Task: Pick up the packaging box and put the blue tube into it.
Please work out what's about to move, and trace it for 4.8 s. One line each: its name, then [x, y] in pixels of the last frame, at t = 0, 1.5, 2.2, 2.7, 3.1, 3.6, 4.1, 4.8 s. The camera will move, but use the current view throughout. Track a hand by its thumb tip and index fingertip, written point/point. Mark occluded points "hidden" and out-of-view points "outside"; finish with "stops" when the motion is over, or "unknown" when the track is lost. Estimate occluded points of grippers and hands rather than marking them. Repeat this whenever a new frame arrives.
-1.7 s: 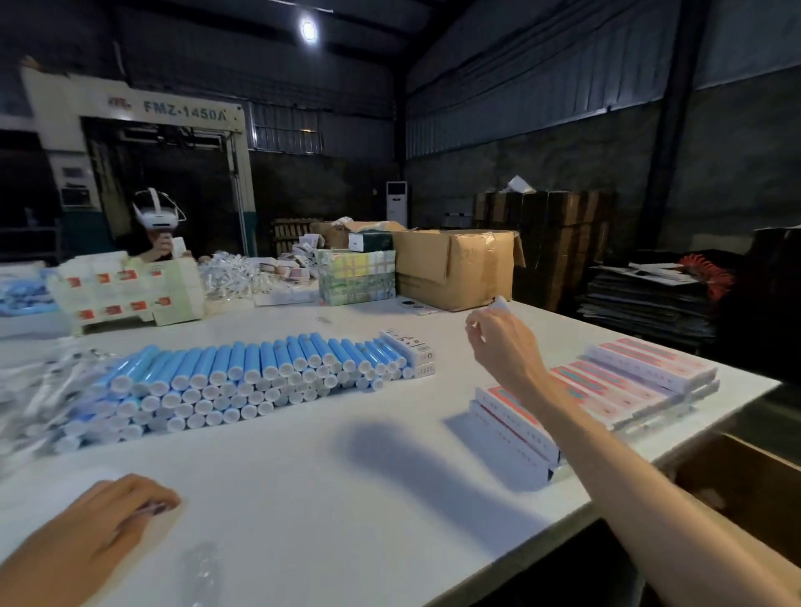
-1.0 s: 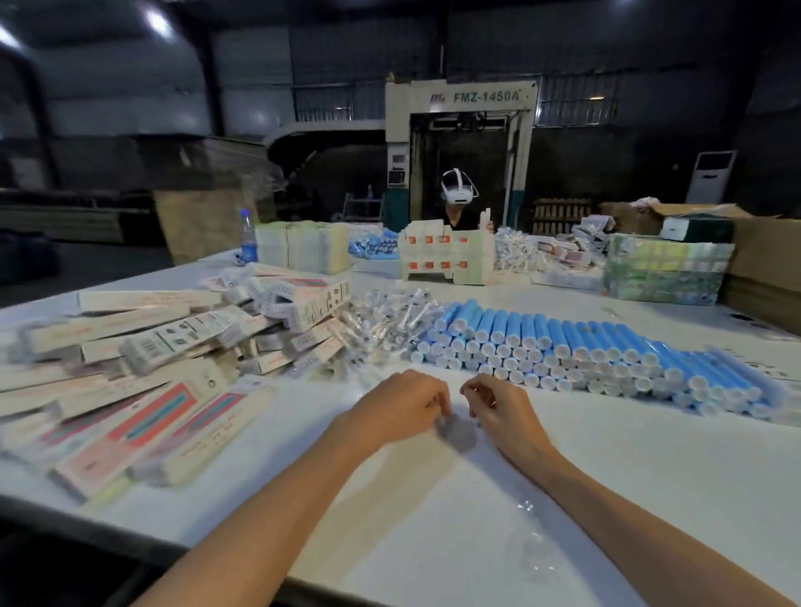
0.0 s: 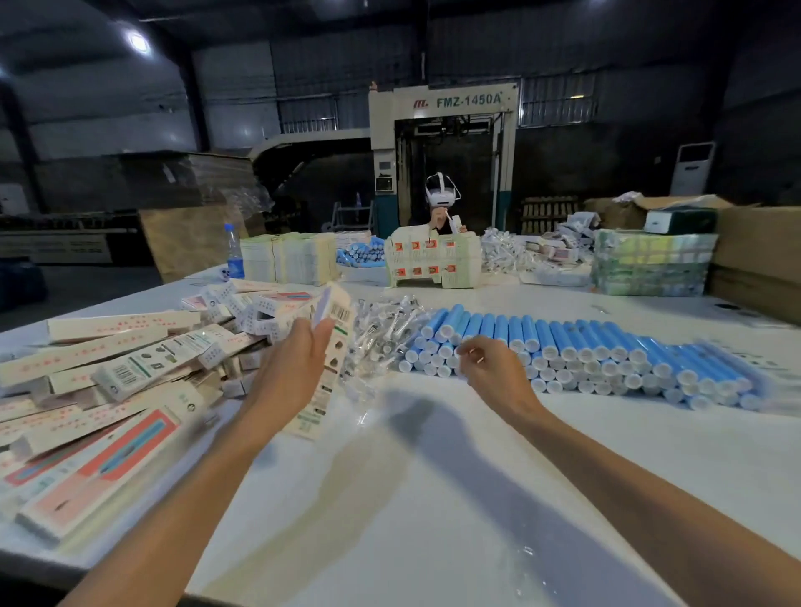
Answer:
white and pink toothbrush box: [320, 363] [388, 405] [316, 376] [307, 368] [353, 375] [388, 394] stops
brush head in clear wrapper: hidden hidden hidden [360, 375] [406, 357] [434, 300] [402, 300] hidden
left hand: [327, 320]/[316, 349] [400, 358]/[412, 368] [287, 348]/[309, 356] [276, 341]/[300, 345] [341, 336]/[363, 339] [394, 354]/[403, 350] [395, 360]/[405, 354] [393, 356]/[374, 320]
right hand: [468, 358]/[457, 353] [428, 310]/[436, 257] [400, 344]/[390, 341] [359, 391]/[367, 375] [420, 362]/[413, 362] [448, 300]/[442, 293] [397, 309]/[407, 293] [405, 352]/[413, 318]

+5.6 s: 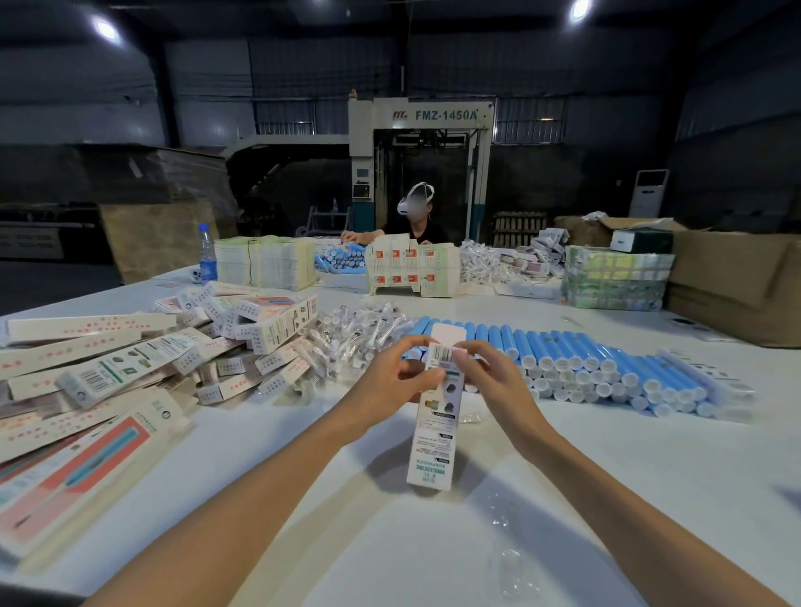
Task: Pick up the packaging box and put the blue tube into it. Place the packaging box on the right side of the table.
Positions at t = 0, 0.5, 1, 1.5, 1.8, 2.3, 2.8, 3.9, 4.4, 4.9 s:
white and pink toothbrush box: [438, 414] [453, 435] [449, 433] [451, 430] [449, 428] [447, 423] [451, 405] outside outside outside
left hand: [440, 369]/[438, 344] [456, 386]/[451, 363] [452, 384]/[447, 359] [453, 387]/[440, 349] [452, 380]/[443, 352] [447, 375]/[435, 349] [426, 369]/[414, 345] unknown
right hand: [455, 353]/[448, 356] [472, 353]/[472, 351] [467, 348]/[466, 354] [465, 363]/[462, 361] [464, 363]/[451, 356] [457, 360]/[448, 350] [444, 372]/[430, 374] outside outside outside/[790, 388]

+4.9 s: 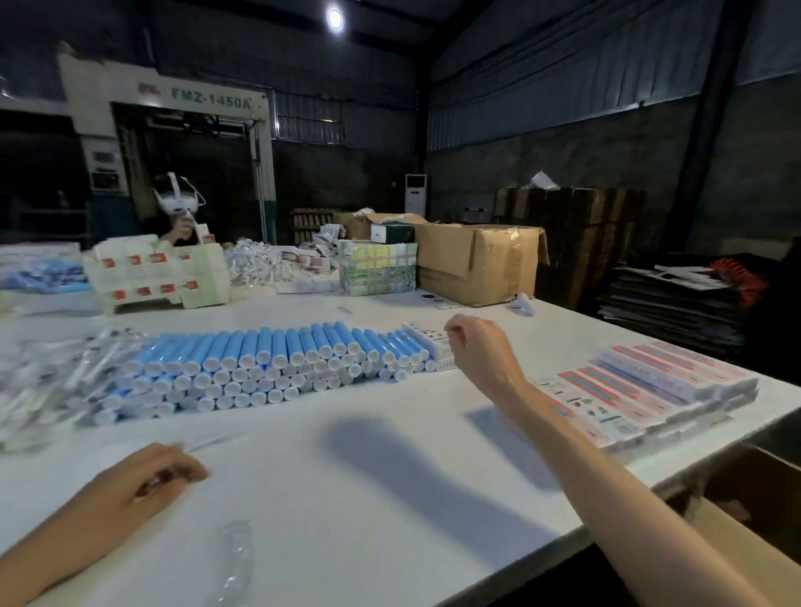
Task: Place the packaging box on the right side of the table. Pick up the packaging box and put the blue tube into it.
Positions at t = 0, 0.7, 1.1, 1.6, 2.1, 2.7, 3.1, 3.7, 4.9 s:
white and pink toothbrush box: outside outside outside outside [70, 408] [57, 431] [37, 425] [20, 424] [79, 440]
left hand: [170, 494]/[192, 482] [80, 416]/[94, 409] outside outside [90, 404]/[92, 387] [77, 418]/[77, 400] [58, 413]/[54, 397] [52, 411]/[55, 392] [123, 426]/[125, 401]
right hand: [461, 330]/[454, 339] [184, 438]/[173, 448] [174, 443]/[161, 454] [171, 444]/[158, 455] [215, 395]/[198, 397] [210, 341]/[206, 332] [118, 370]/[144, 349] [134, 383]/[126, 353] [128, 316]/[139, 311]

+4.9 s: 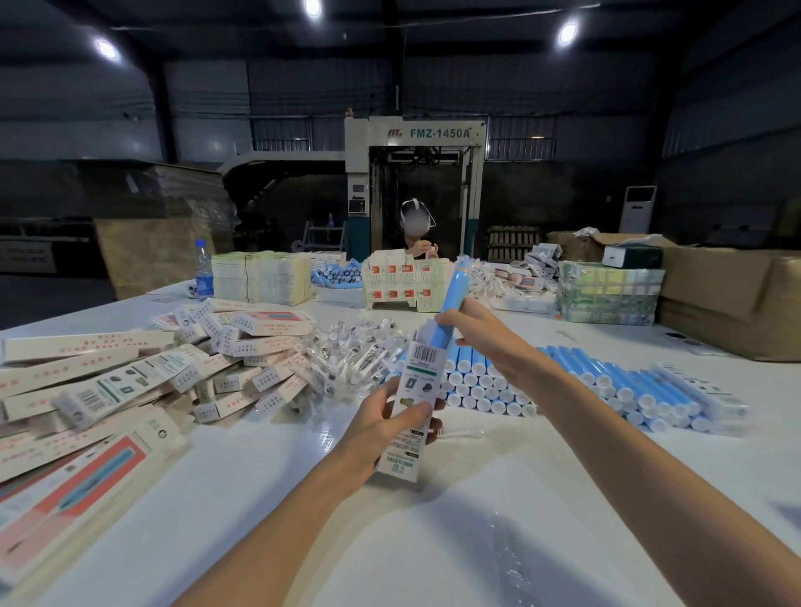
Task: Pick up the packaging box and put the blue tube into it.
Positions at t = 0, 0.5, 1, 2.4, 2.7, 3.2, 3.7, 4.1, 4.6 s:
white and pink toothbrush box: [414, 407] [399, 400] [378, 394] [419, 412] [420, 414] [418, 413] [422, 420] stops
blue tube: [449, 308] [411, 336] hidden hidden hidden hidden hidden hidden hidden
brush head in clear wrapper: [459, 433] [459, 433] [451, 428] [436, 333] [428, 340] hidden hidden hidden hidden
left hand: [433, 404]/[423, 383] [417, 395]/[410, 378] [382, 384]/[382, 373] [429, 406]/[422, 389] [431, 405]/[422, 393] [426, 404]/[411, 369] [429, 410]/[412, 352] stops
right hand: [436, 316]/[438, 314] [435, 333]/[437, 319] [487, 435]/[464, 429] [439, 315]/[438, 306] [424, 339]/[418, 340] [438, 375]/[443, 343] [430, 387]/[430, 354] [443, 337]/[445, 339] [436, 341]/[436, 344]

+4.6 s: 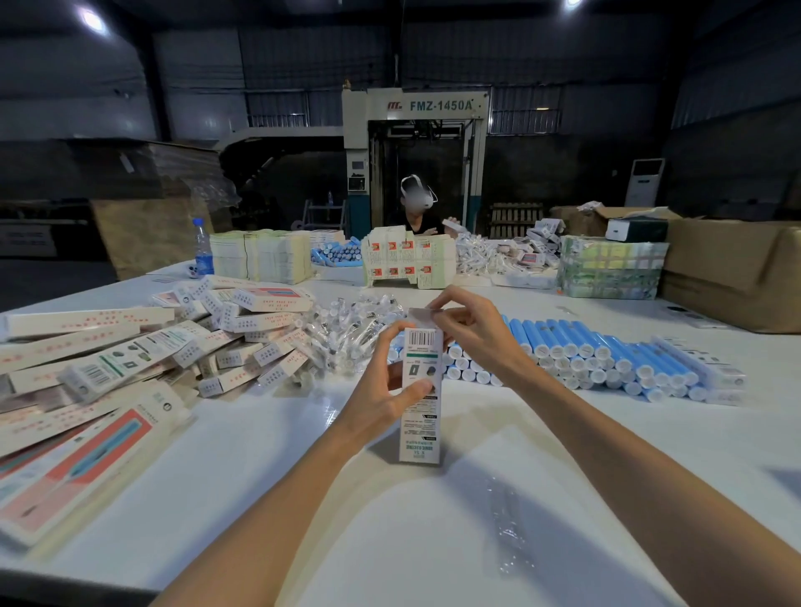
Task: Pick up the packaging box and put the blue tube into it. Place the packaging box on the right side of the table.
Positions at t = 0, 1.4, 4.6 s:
white and pink toothbrush box: [421, 394] [425, 395] outside
left hand: [431, 379]/[414, 327] [436, 382]/[415, 318] [447, 440]/[459, 440]
right hand: [435, 313]/[435, 317] [434, 324]/[428, 323] outside

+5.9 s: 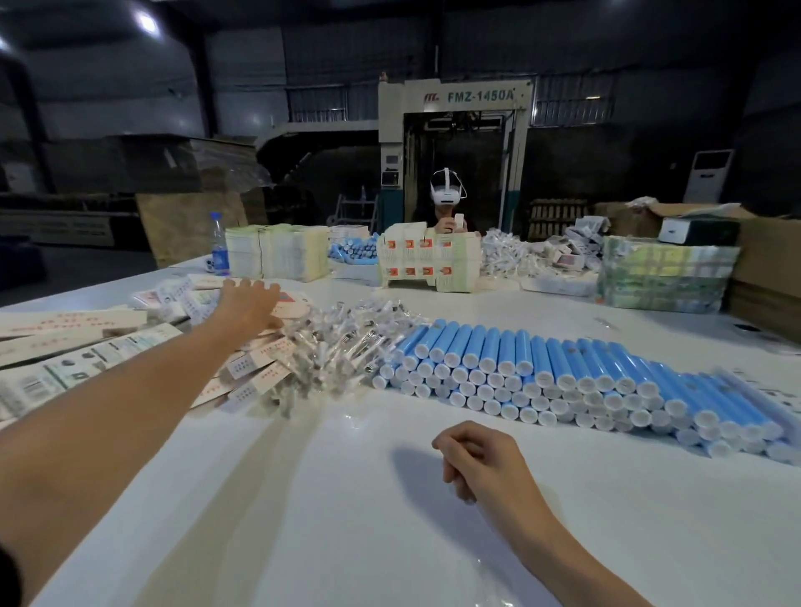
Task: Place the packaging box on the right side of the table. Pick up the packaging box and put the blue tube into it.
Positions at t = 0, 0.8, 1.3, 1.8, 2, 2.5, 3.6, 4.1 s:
white and pink toothbrush box: [273, 305] [379, 374] [359, 376] [372, 378] [366, 375] [380, 379] [414, 423] [332, 381]
blue tube: hidden hidden hidden hidden hidden [428, 294] [449, 322] hidden
left hand: [282, 317]/[269, 285] [369, 357]/[383, 363] [348, 361]/[360, 357] [360, 359]/[374, 357] [352, 357]/[370, 354] [374, 362]/[382, 358] [419, 404]/[425, 392] [319, 363]/[331, 363]
right hand: [439, 441]/[436, 456] [461, 397]/[457, 406] [416, 319]/[434, 322] [421, 335]/[422, 333] [411, 334]/[416, 335] [423, 284]/[431, 288] [436, 336]/[442, 313] [383, 351]/[363, 342]

